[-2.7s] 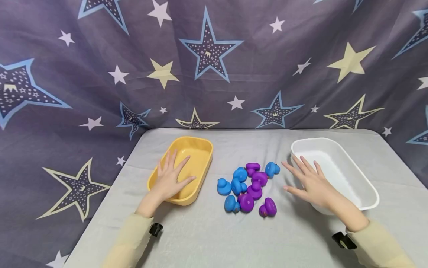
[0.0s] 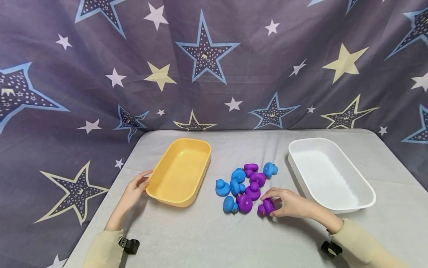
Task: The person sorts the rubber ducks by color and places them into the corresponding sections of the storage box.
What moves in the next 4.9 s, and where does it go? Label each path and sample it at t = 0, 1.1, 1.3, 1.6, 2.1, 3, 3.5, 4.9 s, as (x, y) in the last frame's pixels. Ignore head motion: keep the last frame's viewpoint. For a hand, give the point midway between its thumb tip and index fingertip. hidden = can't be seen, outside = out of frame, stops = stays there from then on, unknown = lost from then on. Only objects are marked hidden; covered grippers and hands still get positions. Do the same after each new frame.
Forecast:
purple rubber duck: (266, 208) (248, 192) (243, 188) (236, 182) (224, 175) (205, 170) (197, 165) (181, 165)
right hand: (261, 206) (243, 190) (239, 186) (231, 181) (220, 175) (200, 169) (193, 164) (194, 158)

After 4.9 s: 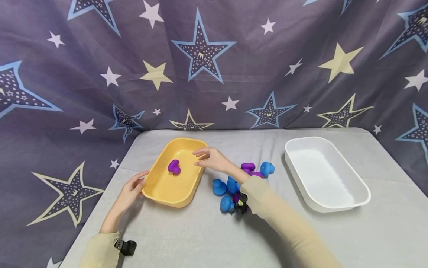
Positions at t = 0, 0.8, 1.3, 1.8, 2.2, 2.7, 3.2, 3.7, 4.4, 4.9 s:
right hand: (191, 158) (201, 163) (208, 170) (217, 182) (224, 190) (231, 198) (234, 203) stops

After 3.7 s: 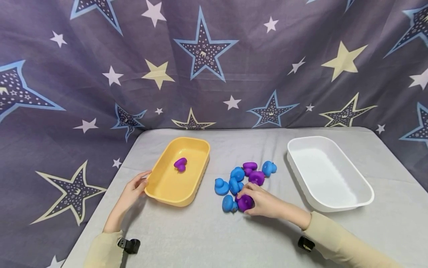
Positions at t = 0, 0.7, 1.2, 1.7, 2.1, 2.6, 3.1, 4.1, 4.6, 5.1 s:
purple rubber duck: (245, 203) (245, 202) (246, 202) (245, 201) (245, 198) (241, 194) (235, 188) (223, 174) (215, 169) (208, 165)
right hand: (236, 205) (236, 205) (236, 205) (236, 203) (235, 200) (232, 195) (227, 190) (215, 177) (207, 172) (200, 166)

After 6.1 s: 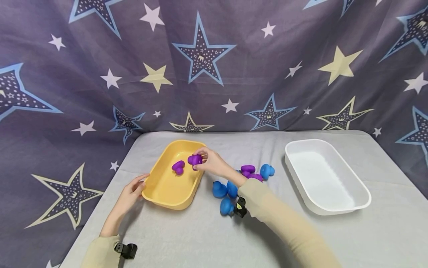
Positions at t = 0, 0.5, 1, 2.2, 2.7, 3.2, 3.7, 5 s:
purple rubber duck: (195, 159) (198, 155) (179, 153) stops
right hand: (191, 160) (193, 157) (195, 155) (212, 162) (220, 165) (227, 170) (235, 177) (242, 193)

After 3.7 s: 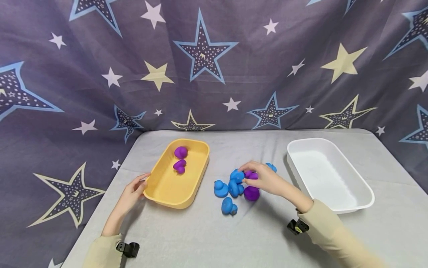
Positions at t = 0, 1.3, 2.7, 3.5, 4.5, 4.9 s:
purple rubber duck: (251, 194) (251, 194) (251, 194) (251, 193) (246, 187) (239, 182)
right hand: (237, 176) (244, 192) (247, 191) (248, 190) (242, 184) (236, 178)

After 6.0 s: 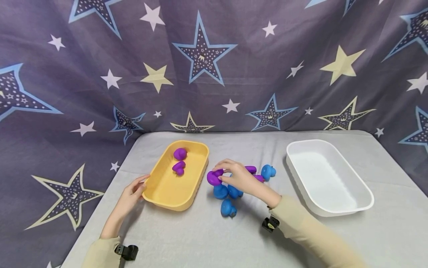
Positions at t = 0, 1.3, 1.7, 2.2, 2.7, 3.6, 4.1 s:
purple rubber duck: (215, 177) (193, 175) (190, 176) (188, 180) (199, 161) stops
right hand: (212, 173) (191, 171) (187, 172) (185, 174) (188, 175) (206, 172) (218, 170)

